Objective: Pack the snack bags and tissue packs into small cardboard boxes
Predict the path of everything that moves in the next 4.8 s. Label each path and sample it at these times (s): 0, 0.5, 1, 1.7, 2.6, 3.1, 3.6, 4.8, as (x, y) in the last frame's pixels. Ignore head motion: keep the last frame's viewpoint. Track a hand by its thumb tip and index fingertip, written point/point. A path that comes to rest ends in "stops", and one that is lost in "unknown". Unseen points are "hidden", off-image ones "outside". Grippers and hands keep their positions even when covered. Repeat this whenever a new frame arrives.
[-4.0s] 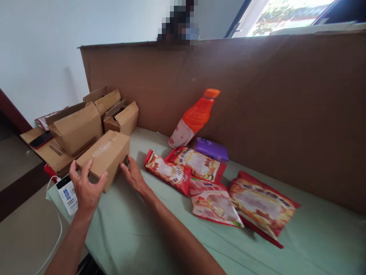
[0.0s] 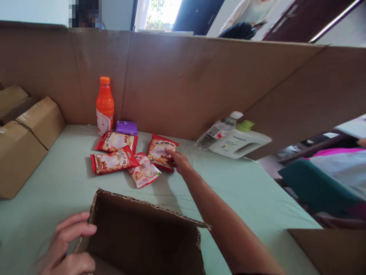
short taped cardboard box: hidden hidden (142, 265) outside (138, 247) (140, 252) (143, 258) (147, 252)
red and orange snack bag: (162, 151) (178, 146) (319, 185) (125, 233) (132, 228) (132, 228) (132, 228) (142, 227)
pink snack bag: (144, 170) (144, 170) (144, 170) (144, 170) (144, 170) (153, 178) (181, 202) (139, 257)
right hand: (165, 149)/(164, 151) (182, 144)/(184, 152) (260, 216)/(267, 235) (155, 236)/(156, 248) (158, 195)/(161, 202) unknown

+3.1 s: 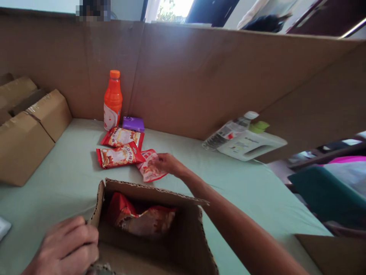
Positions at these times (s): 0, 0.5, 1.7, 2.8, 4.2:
short taped cardboard box: (149, 247) (153, 259) (160, 249) (77, 252) (65, 120)
pink snack bag: (160, 173) (195, 196) (146, 245) hidden hidden

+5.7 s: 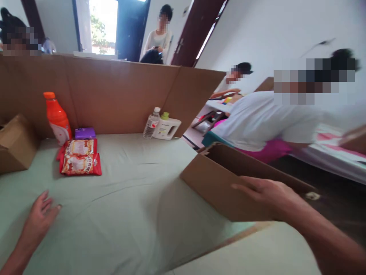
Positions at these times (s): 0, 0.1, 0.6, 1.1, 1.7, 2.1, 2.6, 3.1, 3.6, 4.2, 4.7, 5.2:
long cardboard box: (240, 183) (201, 181) (111, 225) (94, 223) (96, 221) (86, 219) (90, 220) (93, 225) (88, 217) stops
red and white snack bag: (80, 165) (80, 165) (80, 165) (80, 165) (103, 173) (115, 174) (128, 135) (86, 212) (79, 218) (90, 215) stops
red and orange snack bag: (79, 148) (79, 148) (79, 148) (79, 148) (79, 148) (79, 148) (79, 148) (79, 148) (79, 148) (79, 148) (79, 157) (101, 174)
right hand: (224, 184)/(232, 188) (198, 191)/(200, 191) (129, 228)/(120, 213) (104, 165)/(103, 168) (107, 174)/(112, 173) (118, 178)/(123, 178) (129, 152)/(135, 153) (109, 207)/(112, 216) (102, 212)/(102, 219) (104, 147)/(107, 152) (90, 153)/(92, 154) (114, 161)/(116, 158)

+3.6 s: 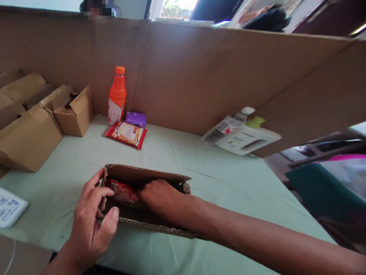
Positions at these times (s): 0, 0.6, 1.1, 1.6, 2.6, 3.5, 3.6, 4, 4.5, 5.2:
red and white snack bag: (125, 192) (135, 194) (135, 194) (135, 194) (135, 194) (135, 194) (135, 194) (135, 194) (135, 194) (138, 191)
red and orange snack bag: (126, 134) (126, 134) (125, 134) (145, 159) (259, 125) (132, 208) (132, 207) (118, 205) (138, 208) (145, 203)
right hand: (149, 198)/(147, 203) (170, 133)/(170, 139) (136, 134)/(137, 135) (165, 151)/(166, 148) (207, 188)/(205, 179) (147, 215)/(141, 211) (144, 214)/(129, 199) (128, 213)/(122, 207) (203, 211)/(190, 209) (186, 224)/(184, 203)

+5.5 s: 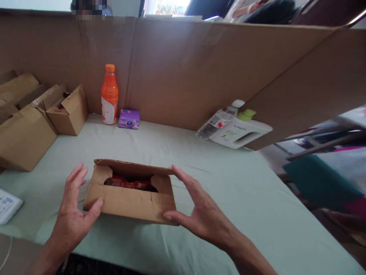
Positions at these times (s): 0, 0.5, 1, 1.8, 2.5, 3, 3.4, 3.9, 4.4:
long cardboard box: (132, 193) (131, 195) (99, 176) (46, 144) (37, 149) stops
left hand: (97, 196)/(86, 169) (99, 201)/(102, 184) (83, 203)/(74, 185) (50, 164)/(19, 159) (72, 192)/(70, 183) (82, 193)/(80, 182) (81, 195)/(78, 182) (81, 196)/(77, 183) (89, 223)/(90, 204)
right hand: (164, 207)/(172, 168) (166, 228)/(164, 187) (130, 172)/(125, 154) (65, 161)/(69, 152) (70, 248)/(68, 219) (120, 181)/(119, 169) (116, 198)/(118, 179) (106, 235)/(105, 205) (99, 255)/(96, 221)

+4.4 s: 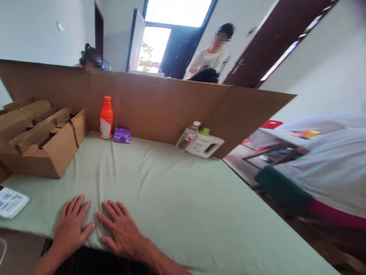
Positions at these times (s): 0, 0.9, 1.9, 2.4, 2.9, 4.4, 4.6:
long cardboard box: (50, 151) (50, 151) (66, 156) (96, 202) (107, 188) (110, 185) (94, 178)
red and white snack bag: hidden hidden (68, 148) (95, 191) (106, 178) (107, 178) (92, 172)
red and orange snack bag: hidden hidden (61, 154) (88, 208) (107, 189) (112, 186) (100, 178)
left hand: (90, 222)/(90, 205) (116, 199)/(115, 186) (59, 166)/(53, 154) (45, 207)/(42, 183) (86, 191)/(76, 180) (87, 209)/(72, 203) unknown
right hand: (100, 245)/(97, 216) outside/(73, 255) unknown

